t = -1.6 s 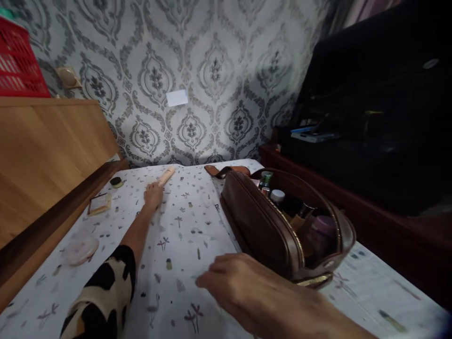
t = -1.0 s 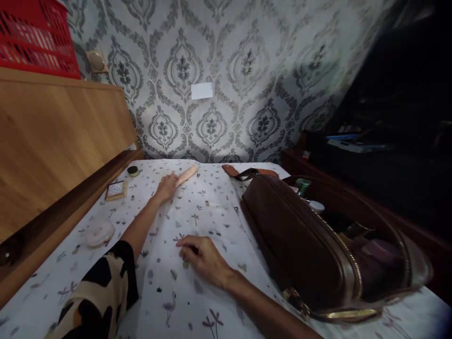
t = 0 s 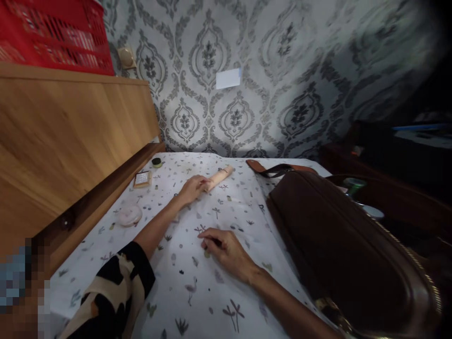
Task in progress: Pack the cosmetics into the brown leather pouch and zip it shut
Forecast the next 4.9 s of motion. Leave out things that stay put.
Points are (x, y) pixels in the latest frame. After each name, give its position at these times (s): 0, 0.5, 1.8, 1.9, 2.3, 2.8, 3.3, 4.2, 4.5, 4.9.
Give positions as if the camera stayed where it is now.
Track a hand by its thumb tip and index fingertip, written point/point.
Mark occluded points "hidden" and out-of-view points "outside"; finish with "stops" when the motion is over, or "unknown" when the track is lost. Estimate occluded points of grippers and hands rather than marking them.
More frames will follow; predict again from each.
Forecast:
square glass perfume bottle: (143, 179) (145, 182) (178, 178) stops
small green jar with dark lid: (157, 163) (157, 163) (159, 163) (160, 164) (161, 172) (159, 177) (164, 188) (176, 206) (198, 225) (211, 229)
left hand: (206, 183)/(205, 180) (153, 180)/(140, 172) (163, 165)/(161, 160) (164, 166)/(160, 162) (168, 167)/(158, 167) (160, 182)/(163, 176) (164, 186)/(161, 183) (172, 194)/(171, 194) (189, 214)/(191, 212) (208, 222)/(212, 222)
right hand: (205, 240)/(195, 240) (203, 241)/(197, 241) (204, 239)/(197, 243) (204, 239)/(197, 243) (203, 240)/(197, 243) (203, 241)/(197, 242) (203, 241)/(196, 242) (205, 239)/(197, 240) (210, 230)/(205, 226) (206, 233)/(210, 219)

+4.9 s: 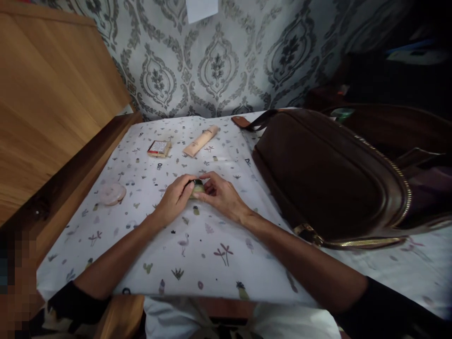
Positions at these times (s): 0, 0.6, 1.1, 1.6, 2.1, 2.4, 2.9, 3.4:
left hand: (194, 183)/(199, 183) (196, 199)/(201, 181) stops
right hand: (194, 194)/(198, 180) (192, 206)/(192, 187) (196, 203)/(196, 190) (196, 202)/(196, 190) (197, 200)/(195, 187) (195, 202)/(192, 185) (194, 195)/(195, 180) (194, 197)/(195, 181)

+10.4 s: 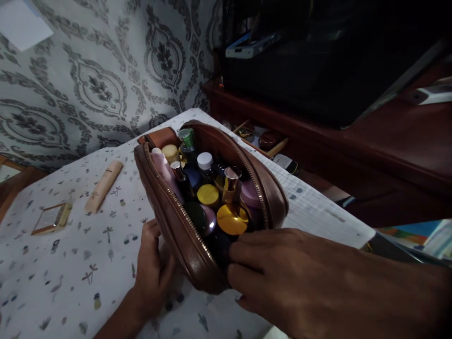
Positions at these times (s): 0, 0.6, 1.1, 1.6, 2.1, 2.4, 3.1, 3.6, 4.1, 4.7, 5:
peach cosmetic tube: (104, 186) (104, 186) (102, 180) (109, 184) (115, 193) (112, 198) stops
square glass perfume bottle: (52, 218) (52, 218) (52, 218) (52, 218) (52, 218) (45, 225) (63, 216) (57, 221) stops
clear jar with pink lid: hidden outside outside outside outside outside outside outside outside outside (78, 287)
left hand: (175, 246)/(170, 222) (175, 243)/(172, 224) (111, 197)/(102, 187) (102, 197)/(101, 194) (111, 208)/(114, 201) (77, 212)/(72, 204) (60, 219)/(53, 216) outside outside (42, 330)/(19, 303) (105, 288)/(76, 249)

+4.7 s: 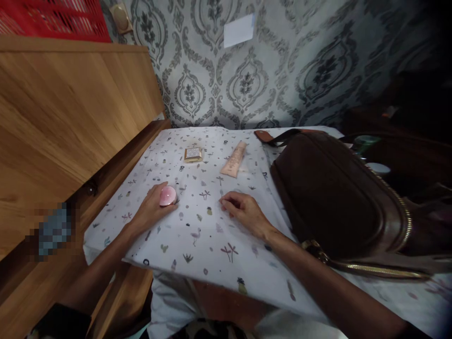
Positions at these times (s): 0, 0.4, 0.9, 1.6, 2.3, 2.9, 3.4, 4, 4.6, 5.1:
clear jar with pink lid: (167, 197) (219, 194) (229, 193) (224, 191) (225, 188) (224, 191) (222, 191) (223, 191) (221, 188) (226, 191)
left hand: (174, 204)/(168, 183) (223, 209)/(220, 174) (234, 213)/(221, 174) (227, 206)/(222, 176) (225, 202)/(219, 173) (228, 207)/(220, 176) (229, 206)/(220, 179) (230, 209)/(220, 175) (226, 202)/(217, 176) (233, 209)/(220, 179)
right hand: (220, 202)/(220, 206) (215, 203)/(219, 185) (227, 193)/(226, 182) (223, 197)/(223, 179) (228, 190)/(223, 181) (228, 189)/(222, 183) (228, 188)/(221, 186) (230, 185)/(221, 188) (238, 179)/(225, 189) (237, 181)/(225, 188)

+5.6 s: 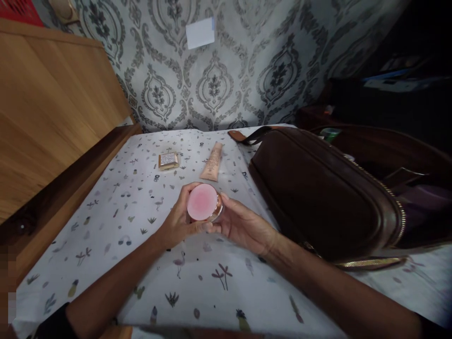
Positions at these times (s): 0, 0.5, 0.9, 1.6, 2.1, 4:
clear jar with pink lid: (204, 203) (207, 201) (211, 204) (208, 202) (204, 203) (190, 216)
left hand: (213, 224)/(204, 187) (213, 218)/(202, 183) (216, 225)/(211, 183) (214, 220)/(205, 183) (215, 221)/(203, 183) (189, 208)/(174, 196)
right hand: (219, 193)/(203, 198) (212, 203)/(204, 188) (218, 191)/(207, 197) (216, 194)/(204, 195) (210, 201)/(204, 203) (197, 230)/(198, 200)

